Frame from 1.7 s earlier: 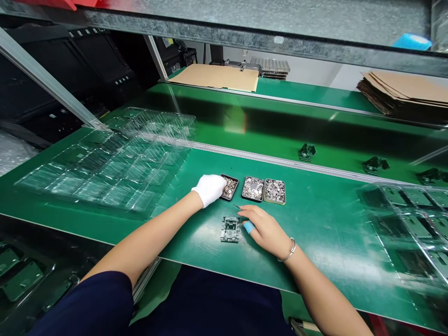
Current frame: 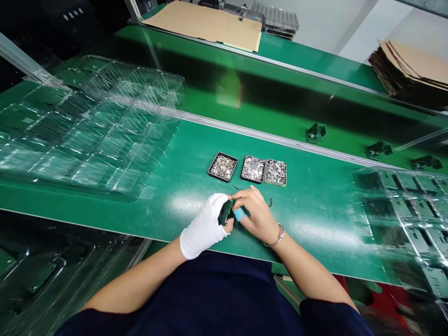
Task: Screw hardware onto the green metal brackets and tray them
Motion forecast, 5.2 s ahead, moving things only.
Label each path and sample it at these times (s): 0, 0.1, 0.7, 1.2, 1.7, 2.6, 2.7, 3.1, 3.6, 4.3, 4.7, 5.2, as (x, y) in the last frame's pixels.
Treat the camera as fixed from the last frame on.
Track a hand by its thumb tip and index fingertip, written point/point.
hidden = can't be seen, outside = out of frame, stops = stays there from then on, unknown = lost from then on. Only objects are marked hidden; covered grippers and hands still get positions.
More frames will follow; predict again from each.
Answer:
green metal bracket: (225, 212) (226, 211) (228, 215) (231, 213) (237, 211) (231, 216) (231, 216) (231, 216) (231, 216) (228, 210) (230, 211) (232, 214)
left hand: (230, 216)/(233, 200) (230, 216)/(232, 199) (232, 219)/(235, 202) (229, 213)/(235, 198) (232, 207)/(235, 199) (223, 210)/(220, 189) (220, 208)/(216, 188) (215, 195)/(216, 185) (242, 195)/(239, 201) (233, 221)/(227, 192) (231, 213)/(230, 197) (235, 221)/(231, 196)
right hand: (239, 209)/(234, 211) (239, 209)/(234, 211) (240, 210)/(236, 211) (241, 208)/(237, 210) (246, 211)/(237, 208) (259, 173)/(253, 173) (258, 172)/(253, 173) (261, 166)/(259, 166) (244, 186)/(244, 189) (248, 204)/(247, 206) (242, 207)/(238, 208) (239, 204)/(234, 203)

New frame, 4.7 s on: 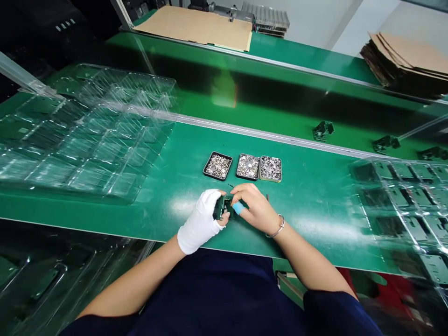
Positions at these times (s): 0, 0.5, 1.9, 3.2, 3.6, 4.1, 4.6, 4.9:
green metal bracket: (223, 207) (225, 210) (214, 203) (217, 200) (218, 200) (220, 206) (225, 214) (227, 212)
small dark screw: (231, 186) (231, 186) (231, 186) (231, 186) (231, 186) (231, 186) (230, 191) (229, 195)
left hand: (227, 210)/(225, 195) (231, 218)/(227, 194) (214, 214)/(214, 191) (215, 218)/(214, 196) (215, 216)/(214, 195) (220, 220)/(215, 197) (216, 215)/(221, 202) (226, 214)/(228, 200)
right hand: (237, 203)/(233, 205) (234, 201)/(230, 201) (255, 204)/(246, 204) (245, 214)/(236, 215) (243, 213)/(235, 213) (238, 204)/(237, 205) (234, 192)/(228, 191) (237, 186)/(235, 186)

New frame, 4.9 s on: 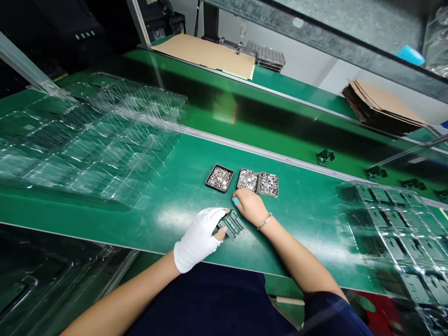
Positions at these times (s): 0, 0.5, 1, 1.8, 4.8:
green metal bracket: (230, 224) (229, 211) (226, 217) (225, 215) hidden
left hand: (226, 227)/(228, 213) (231, 217)/(223, 229) (227, 218)/(227, 216) (227, 212)/(232, 205) (187, 207)/(187, 209)
right hand: (236, 199)/(233, 199) (237, 229)/(224, 223) (235, 216)/(232, 217) (233, 210)/(231, 210) (249, 211)/(245, 192)

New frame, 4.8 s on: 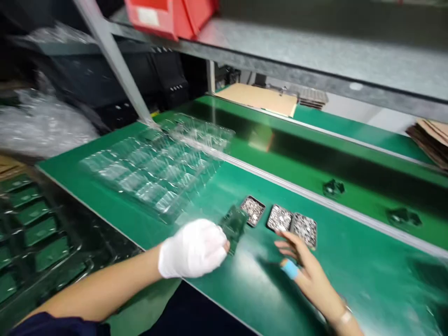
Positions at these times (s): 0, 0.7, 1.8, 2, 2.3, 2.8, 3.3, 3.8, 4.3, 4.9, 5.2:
green metal bracket: (233, 227) (249, 269) (249, 269) (249, 269) (249, 269) (249, 269) (248, 267) (244, 266) (244, 268) (248, 266) (252, 263)
left hand: (221, 240)/(220, 242) (248, 210)/(245, 213) (253, 202)/(248, 208) (265, 214)/(256, 219) (269, 233)/(260, 237) (262, 243)/(253, 254) (250, 272)/(249, 236) (247, 274)/(249, 252) (246, 274)/(249, 254) (247, 267)/(253, 250) (249, 256)/(257, 249)
right hand: (283, 264)/(280, 236) (262, 282)/(261, 248) (270, 269)/(265, 246) (272, 250)/(269, 230) (265, 235)/(265, 236) (266, 256)/(256, 250) (273, 254)/(270, 258) (256, 265)/(252, 265) (257, 267)/(251, 266) (258, 261)/(254, 262) (259, 262)/(256, 262)

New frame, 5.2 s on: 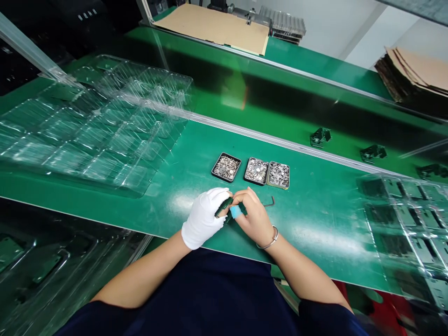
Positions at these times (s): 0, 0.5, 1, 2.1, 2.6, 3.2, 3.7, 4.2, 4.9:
green metal bracket: (225, 207) (229, 205) (227, 212) (229, 220) (229, 220) (229, 220) (229, 220) (229, 214) (231, 211)
left hand: (226, 204)/(234, 197) (231, 208)/(232, 195) (226, 205)/(228, 205) (222, 199)/(225, 191) (224, 191)/(227, 186) (232, 190)/(236, 187) (242, 209)/(238, 212) (233, 224)/(229, 197) (231, 213)/(231, 197)
right hand: (235, 206)/(232, 207) (241, 205)/(234, 202) (241, 212)/(228, 203) (266, 171)/(257, 169) (269, 172)/(261, 168) (258, 180)/(259, 172) (241, 209)/(242, 206) (245, 208)/(244, 212) (241, 206)/(235, 206)

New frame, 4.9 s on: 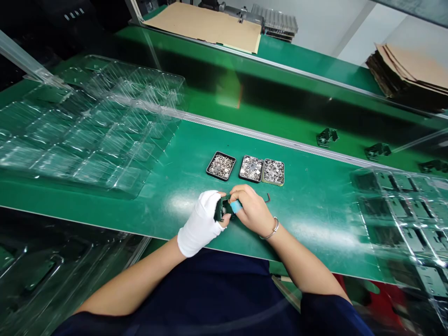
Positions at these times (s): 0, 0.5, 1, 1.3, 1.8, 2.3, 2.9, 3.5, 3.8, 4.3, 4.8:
green metal bracket: (223, 208) (224, 210) (219, 216) (226, 203) (219, 201) (220, 199) (219, 197) (227, 195) (230, 205) (233, 210) (233, 210)
L-shaped hex key: (258, 202) (258, 202) (258, 202) (254, 201) (250, 201) (246, 199) (248, 200) (255, 194) stops
left hand: (226, 211)/(225, 195) (229, 215)/(225, 195) (221, 201)/(220, 208) (221, 204)/(218, 183) (214, 213)/(215, 189) (213, 212)/(215, 189) (213, 212)/(215, 190) (222, 213)/(214, 184) (224, 213)/(227, 192) (220, 200)/(223, 185) (232, 202)/(232, 204)
right hand: (236, 203)/(230, 204) (237, 202)/(229, 199) (232, 208)/(222, 207) (241, 195)/(236, 194) (253, 206)/(244, 204) (242, 205)/(233, 202) (241, 207)/(234, 205) (230, 212)/(227, 210) (274, 176)/(268, 176) (278, 178)/(272, 177) (242, 203)/(238, 204)

